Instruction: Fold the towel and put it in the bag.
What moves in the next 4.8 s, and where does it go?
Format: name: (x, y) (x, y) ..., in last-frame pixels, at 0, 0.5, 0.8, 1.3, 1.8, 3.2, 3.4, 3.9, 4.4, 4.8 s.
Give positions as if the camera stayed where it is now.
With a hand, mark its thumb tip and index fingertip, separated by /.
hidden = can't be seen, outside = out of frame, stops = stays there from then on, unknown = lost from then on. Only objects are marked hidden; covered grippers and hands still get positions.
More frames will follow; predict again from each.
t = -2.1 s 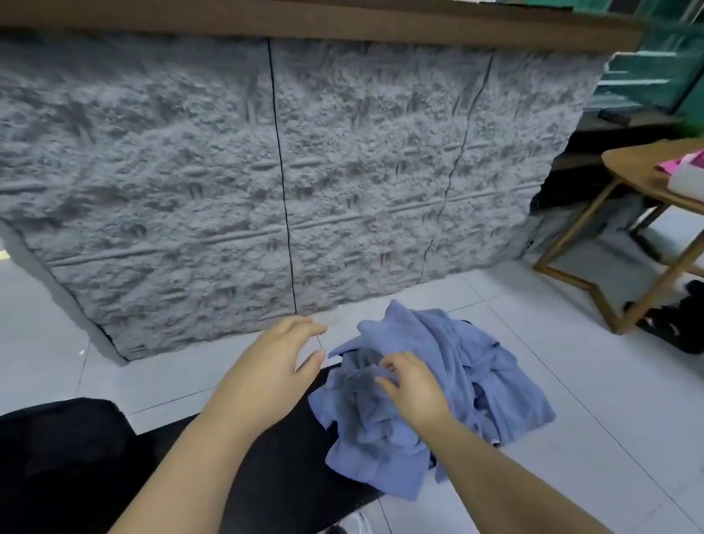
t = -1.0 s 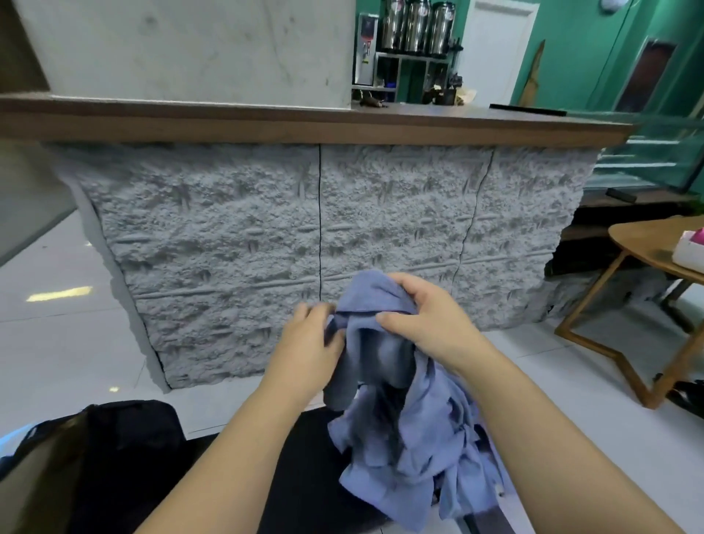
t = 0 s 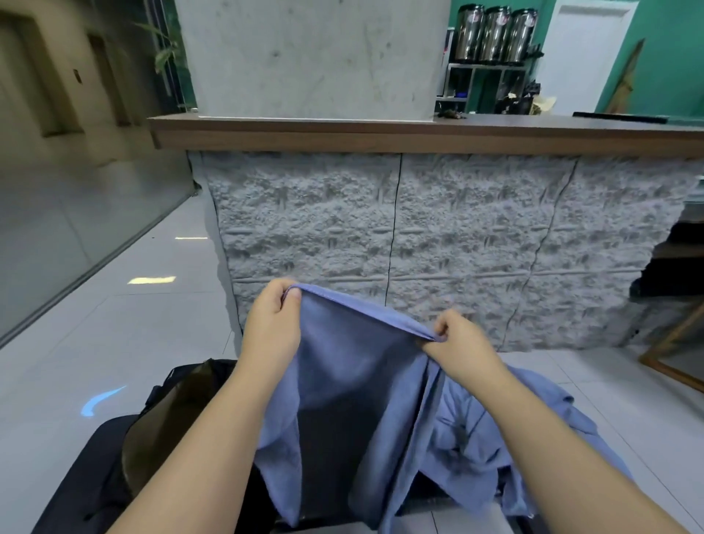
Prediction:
blue towel: (352, 380) (364, 417) (345, 426) (348, 396) (369, 429) (378, 429) (378, 435) (373, 448) (358, 406) (366, 448)
left hand: (293, 287)/(307, 293) (385, 347)/(379, 336) (361, 351)/(370, 350) (325, 307)/(330, 304) (318, 343)/(340, 318) (362, 353)/(364, 365) (370, 367)/(372, 378) (381, 374)/(382, 385) (337, 341)/(341, 356) (362, 350)/(375, 354)
right hand: (425, 340)/(437, 341) (377, 342)/(369, 345) (400, 364)/(396, 362) (389, 390)/(395, 399) (372, 364)/(349, 369) (370, 385)/(371, 378) (391, 379)/(378, 355) (377, 380)/(373, 367) (392, 341)/(391, 360) (368, 355)/(363, 374)

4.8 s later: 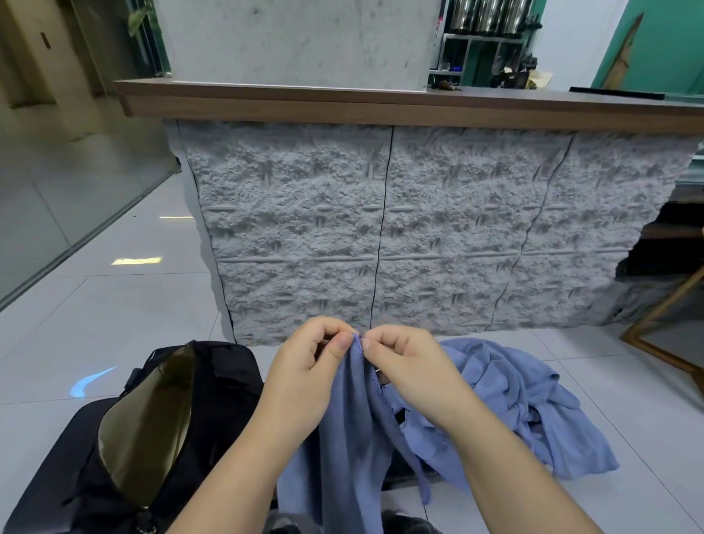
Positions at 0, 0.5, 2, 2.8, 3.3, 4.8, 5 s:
blue towel: (350, 435) (348, 431) (341, 397) (343, 388) (359, 414) (363, 442) (375, 443)
left hand: (347, 333)/(361, 337) (356, 333)/(365, 342) (241, 354)/(245, 355) (234, 326)/(245, 320) (273, 351)/(287, 346) (373, 377)/(362, 380) (368, 402)/(348, 394)
right hand: (353, 338)/(348, 357) (343, 361)/(356, 364) (454, 340)/(457, 357) (456, 338)/(459, 352) (440, 336)/(452, 351) (365, 374)/(365, 372) (372, 371)/(368, 369)

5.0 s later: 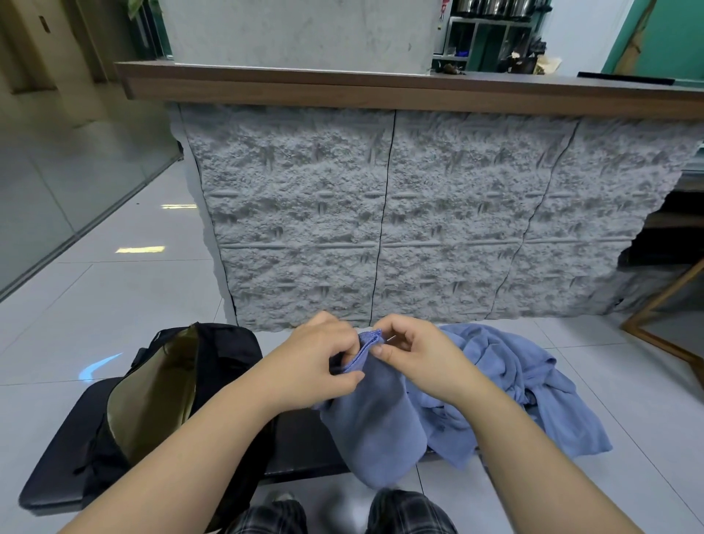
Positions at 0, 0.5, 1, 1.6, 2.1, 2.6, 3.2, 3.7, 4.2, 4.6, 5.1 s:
blue towel: (372, 413) (370, 392) (348, 388) (336, 422) (330, 412) (327, 406) stops
left hand: (366, 374)/(346, 366) (324, 360)/(309, 366) (329, 343)/(322, 337) (306, 378)/(300, 365) (304, 362)/(296, 362) (297, 342)/(296, 344) (303, 352)/(279, 334) (306, 430)/(296, 417) (287, 427)/(289, 439) (302, 433)/(294, 442) (294, 432)/(304, 424)
right hand: (370, 347)/(366, 344) (404, 323)/(403, 327) (410, 330)/(407, 334) (387, 362)/(388, 366) (372, 362)/(373, 364) (355, 342)/(357, 346) (353, 356)/(357, 346) (366, 424)/(368, 418) (358, 412)/(368, 428) (367, 419)/(371, 418) (374, 419)/(366, 417)

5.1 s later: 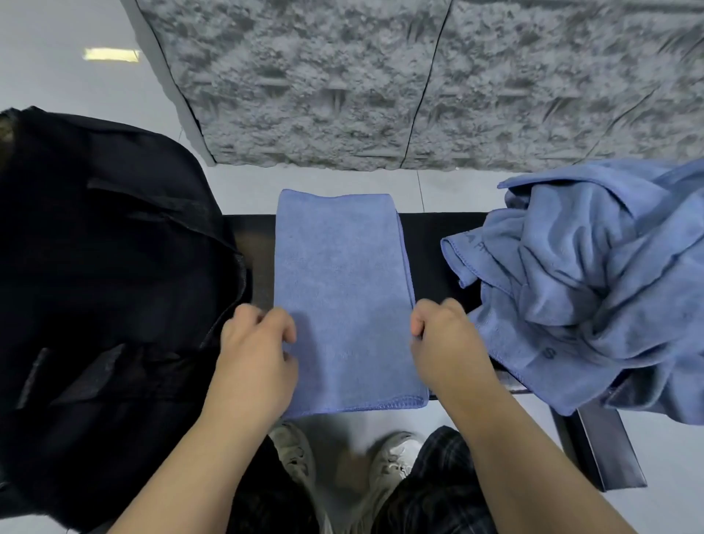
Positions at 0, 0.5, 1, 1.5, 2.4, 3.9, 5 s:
blue towel: (345, 301) (344, 294) (342, 278) (342, 283) (342, 277) (338, 287) (338, 290)
left hand: (273, 348)/(291, 338) (316, 379)/(330, 371) (301, 361)/(329, 315) (296, 342)/(308, 349) (316, 350)/(339, 338) (328, 342)/(343, 340) (337, 339)/(346, 322)
right hand: (426, 331)/(411, 326) (340, 418)/(348, 361) (379, 347)/(378, 350) (399, 350)/(404, 362) (355, 371)/(349, 349) (357, 338)/(360, 344) (353, 350)/(354, 338)

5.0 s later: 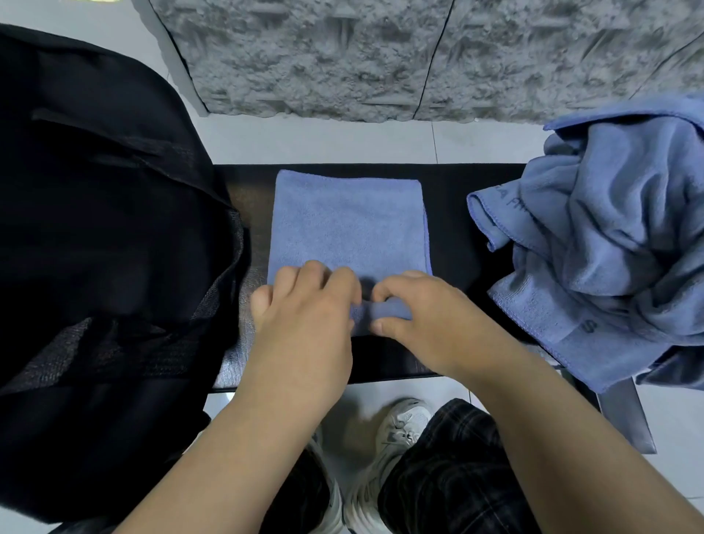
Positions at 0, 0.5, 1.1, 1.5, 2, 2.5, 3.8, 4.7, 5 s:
blue towel: (350, 251) (355, 263) (345, 266) (359, 287) (346, 280) (352, 282) (345, 237) outside outside
black duffel bag with tan lining: (93, 264) (93, 264) (93, 264) (93, 264) (93, 264) (93, 264) (93, 264) (93, 264) (20, 306)
left hand: (349, 307)/(360, 288) (348, 319)/(360, 291) (351, 293)/(356, 273) (328, 358)/(347, 305) (344, 284)/(355, 256) (332, 335)/(335, 283) (306, 238)/(316, 211) outside outside
right hand: (366, 320)/(368, 306) (371, 304)/(370, 306) (367, 313)/(348, 288) (364, 303)/(368, 315) (358, 327)/(355, 281) (369, 276)/(359, 270) (353, 263)/(363, 236) outside outside

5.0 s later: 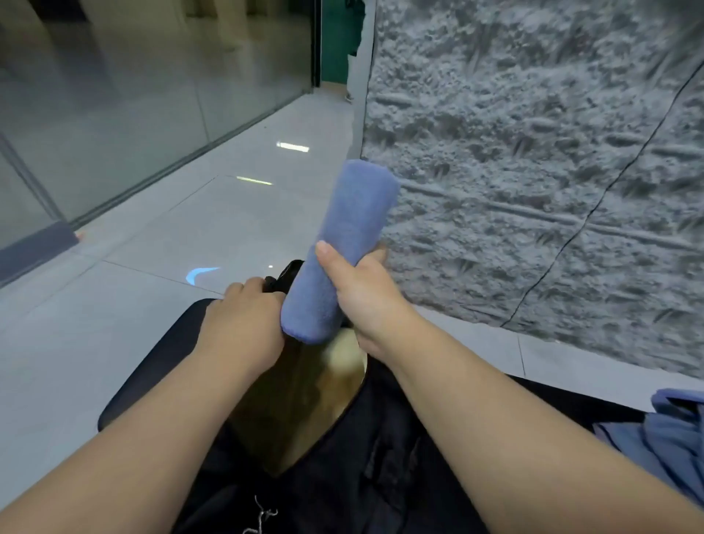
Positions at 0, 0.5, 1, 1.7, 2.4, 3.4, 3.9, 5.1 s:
blue towel: (342, 249) (329, 338) (312, 348) (327, 329) (334, 318) (336, 311) stops
black duffel bag with tan lining: (313, 418) (303, 416) (285, 413) (293, 404) (295, 401) (300, 424) (328, 457) (508, 485)
left hand: (279, 317)/(283, 305) (241, 309)/(270, 280) (232, 305)/(267, 271) (249, 306)/(289, 274) (254, 309)/(304, 278) (253, 331)/(300, 302) (392, 363)/(401, 322) outside
right hand: (317, 244)/(350, 243) (346, 342)/(330, 317) (331, 359)/(321, 336) (325, 326)/(324, 297) (329, 311)/(331, 291) (319, 376)/(315, 355) (391, 374)/(385, 366) outside

